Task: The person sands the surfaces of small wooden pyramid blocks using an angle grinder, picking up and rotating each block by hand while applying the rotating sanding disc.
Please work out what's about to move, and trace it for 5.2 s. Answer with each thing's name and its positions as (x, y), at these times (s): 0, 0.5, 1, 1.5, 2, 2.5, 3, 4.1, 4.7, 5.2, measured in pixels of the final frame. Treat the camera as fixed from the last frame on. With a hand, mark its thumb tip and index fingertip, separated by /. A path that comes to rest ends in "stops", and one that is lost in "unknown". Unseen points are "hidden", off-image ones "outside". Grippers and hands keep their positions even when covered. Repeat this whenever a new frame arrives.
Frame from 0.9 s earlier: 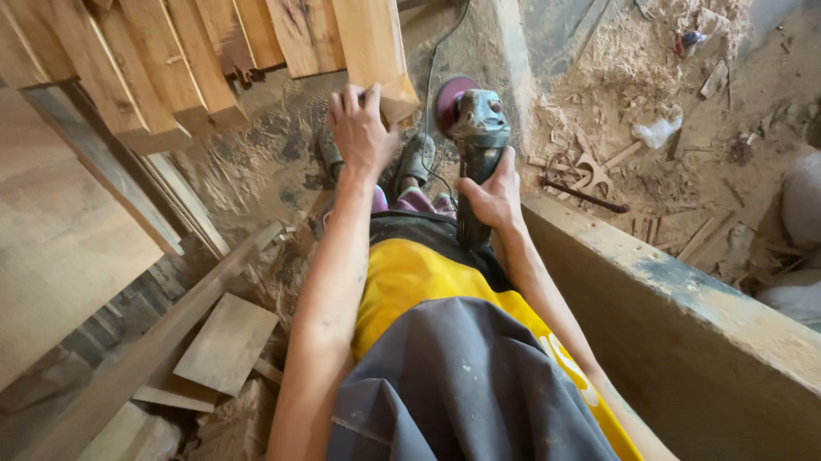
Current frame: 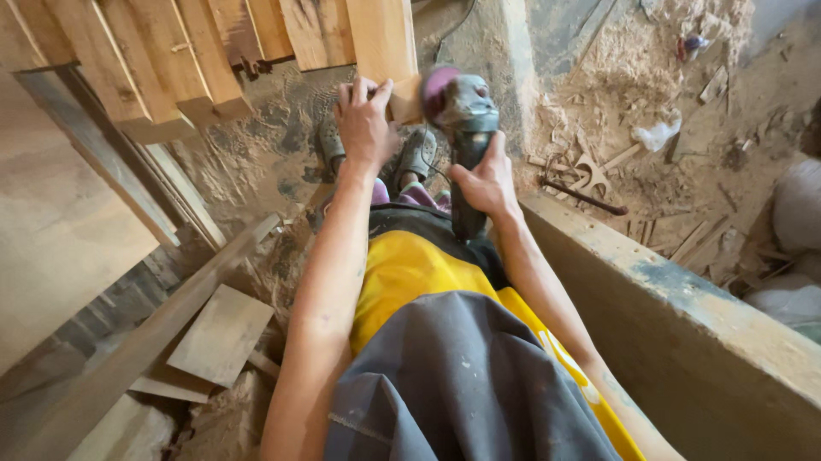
angle grinder with sanding disc: (471, 138) (481, 139) (484, 139) (483, 162) (471, 156) (472, 153) (472, 174) (468, 150) (471, 164) (476, 155)
left hand: (391, 125)/(389, 83) (380, 122)/(385, 60) (400, 130)/(387, 88) (399, 127)/(400, 92) (395, 126)/(399, 95) (390, 127)/(396, 98) (382, 115)/(403, 87) (387, 112)/(397, 101) (389, 124)/(400, 94) (381, 120)/(384, 89)
right hand: (453, 169)/(485, 143) (463, 170)/(495, 147) (464, 172)/(493, 143) (489, 167)/(464, 171) (474, 159)/(457, 165) (473, 154)/(457, 160) (473, 170)/(459, 181) (469, 150)/(454, 161) (471, 163)/(456, 176) (479, 152)/(461, 160)

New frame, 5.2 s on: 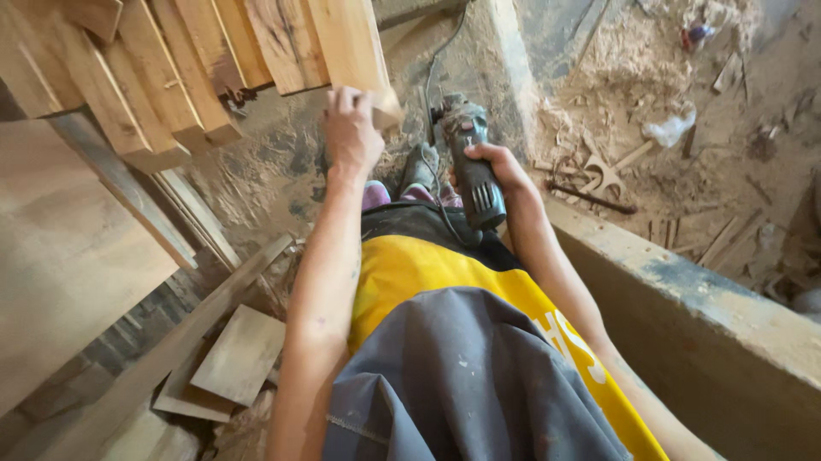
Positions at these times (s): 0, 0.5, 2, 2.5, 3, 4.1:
left hand: (372, 127)/(373, 97) (377, 115)/(385, 107) (370, 126)/(377, 103) (376, 129)/(387, 115) (387, 117)/(392, 103) (383, 134)/(393, 107)

